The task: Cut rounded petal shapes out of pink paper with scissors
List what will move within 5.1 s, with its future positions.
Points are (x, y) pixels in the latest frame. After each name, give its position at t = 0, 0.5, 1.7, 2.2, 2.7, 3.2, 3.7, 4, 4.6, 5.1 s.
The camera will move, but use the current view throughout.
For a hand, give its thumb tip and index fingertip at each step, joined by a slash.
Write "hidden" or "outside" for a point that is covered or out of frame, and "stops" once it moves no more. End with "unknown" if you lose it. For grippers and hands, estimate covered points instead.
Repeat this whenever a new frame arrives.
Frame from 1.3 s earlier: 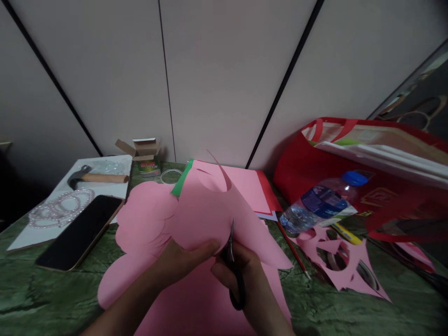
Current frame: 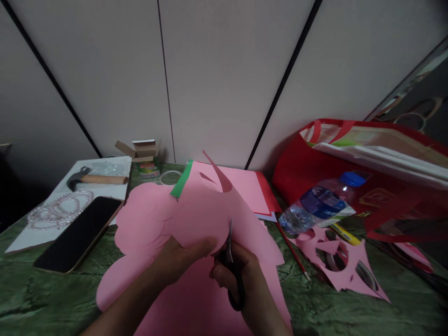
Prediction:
black-handled scissors: (230, 257) (231, 258) (219, 261) (228, 252) (232, 254) (234, 250) (232, 252) stops
large pink paper sheet with cutouts: (253, 239) (254, 239) (255, 252) (262, 251) (264, 246) (265, 244) (263, 244) (263, 244) (263, 246) (263, 247)
left hand: (217, 240)/(214, 251) (214, 241)/(211, 248) (210, 221)/(202, 243) (214, 226)/(213, 245) (215, 232)/(214, 240) (214, 233)/(215, 238) (213, 233)/(211, 240) (213, 232)/(209, 242) stops
right hand: (211, 269)/(213, 260) (210, 271)/(214, 263) (206, 257)/(204, 265) (223, 250)/(215, 252) (216, 255)/(217, 265) (220, 253)/(218, 264) (215, 255)/(216, 256) (215, 257)/(219, 256) (215, 259)/(219, 262) (214, 260)/(222, 269)

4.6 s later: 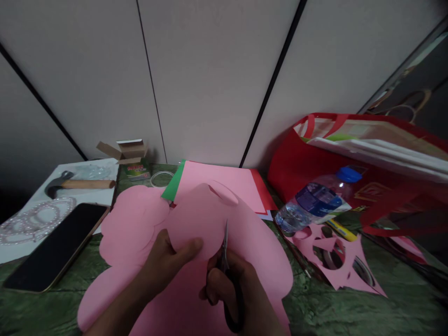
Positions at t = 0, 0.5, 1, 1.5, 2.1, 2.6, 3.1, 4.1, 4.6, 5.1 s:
large pink paper sheet with cutouts: (257, 252) (257, 254) (256, 254) (255, 252) (269, 255) (269, 253) (271, 255) (276, 256) (272, 258) (270, 260)
left hand: (201, 238)/(200, 246) (200, 237)/(198, 248) (198, 237)/(194, 250) (204, 229)/(197, 251) (212, 239)/(211, 258) (212, 239)/(212, 266) (212, 239)/(211, 265) (209, 242)/(209, 263) stops
right hand: (205, 271)/(209, 273) (204, 272)/(213, 281) (204, 272)/(213, 284) (203, 266)/(208, 279) (202, 273)/(206, 267) (200, 273)/(205, 271) (204, 272)/(211, 272) (200, 275)/(207, 270) (200, 273)/(209, 276) (201, 268)/(212, 277)

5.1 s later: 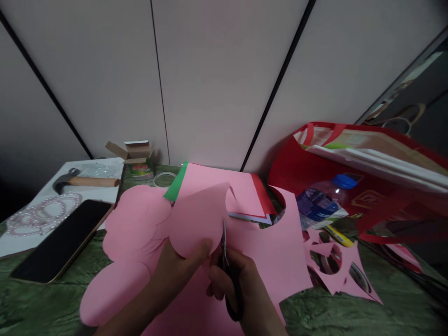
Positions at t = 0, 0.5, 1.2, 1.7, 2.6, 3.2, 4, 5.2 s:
rounded pink paper petal: (197, 222) (197, 221) (197, 214) (197, 228) (198, 230) (197, 229) (195, 226) (194, 232)
large pink paper sheet with cutouts: (268, 257) (266, 257) (256, 266) (251, 266) (253, 266) (252, 265) (249, 265) (242, 268)
left hand: (211, 238)/(210, 259) (208, 237)/(209, 246) (199, 226)/(198, 252) (213, 241)/(209, 269) (213, 241)/(214, 248) (214, 242)/(212, 271) (212, 238)/(212, 263) (209, 239)/(206, 268)
right hand: (203, 263)/(213, 272) (204, 264)/(213, 274) (202, 269)/(208, 278) (202, 270)/(203, 268) (200, 280)/(204, 264) (200, 269)/(204, 272) (201, 268)/(210, 277) (197, 276)/(203, 279)

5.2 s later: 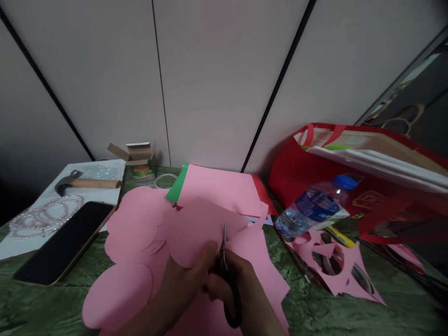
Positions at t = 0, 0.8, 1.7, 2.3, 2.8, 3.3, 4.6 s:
left hand: (211, 240)/(209, 269) (216, 245)/(216, 277) (215, 242)/(215, 271) (211, 238)/(205, 263) (209, 238)/(200, 263) unknown
right hand: (201, 276)/(206, 280) (205, 279)/(208, 274) (203, 277)/(214, 282) (201, 278)/(213, 284) (202, 277)/(214, 283) (196, 288)/(209, 279) (207, 285)/(215, 278)

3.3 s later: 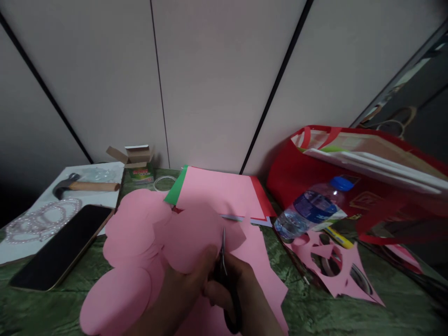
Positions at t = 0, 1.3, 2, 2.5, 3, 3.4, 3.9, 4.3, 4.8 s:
right hand: (195, 292)/(208, 282) (206, 289)/(214, 282) (198, 288)/(207, 287) (203, 296)/(209, 272) (203, 293)/(209, 271) (201, 291)/(212, 275) (200, 284)/(213, 276) (206, 286)/(213, 278) (202, 284)/(213, 279)

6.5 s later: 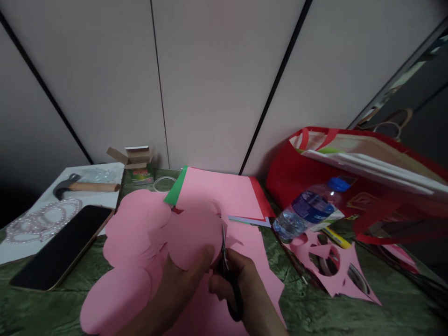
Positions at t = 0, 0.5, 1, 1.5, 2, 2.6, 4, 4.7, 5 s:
black-handled scissors: (224, 261) (223, 262) (222, 264) (223, 261) (224, 260) (225, 261) (227, 261) (236, 253) (240, 247)
rounded pink paper petal: (195, 238) (194, 237) (193, 238) (196, 240) (196, 240) (194, 235) (198, 232) (178, 214) (166, 220)
left hand: (210, 244)/(211, 258) (207, 244)/(205, 249) (208, 244)/(209, 260) (210, 247)/(216, 250) (210, 246)/(213, 249) (206, 244)/(203, 254) (208, 241)/(203, 259) (190, 221)/(185, 248) (175, 219)/(177, 226)
right hand: (202, 281)/(212, 273) (201, 280)/(211, 275) (200, 283)/(211, 276) (202, 285)/(213, 270) (202, 283)/(213, 274) (208, 280)/(213, 274) (208, 276)/(215, 272) (216, 249)/(221, 251) (229, 244)/(232, 238)

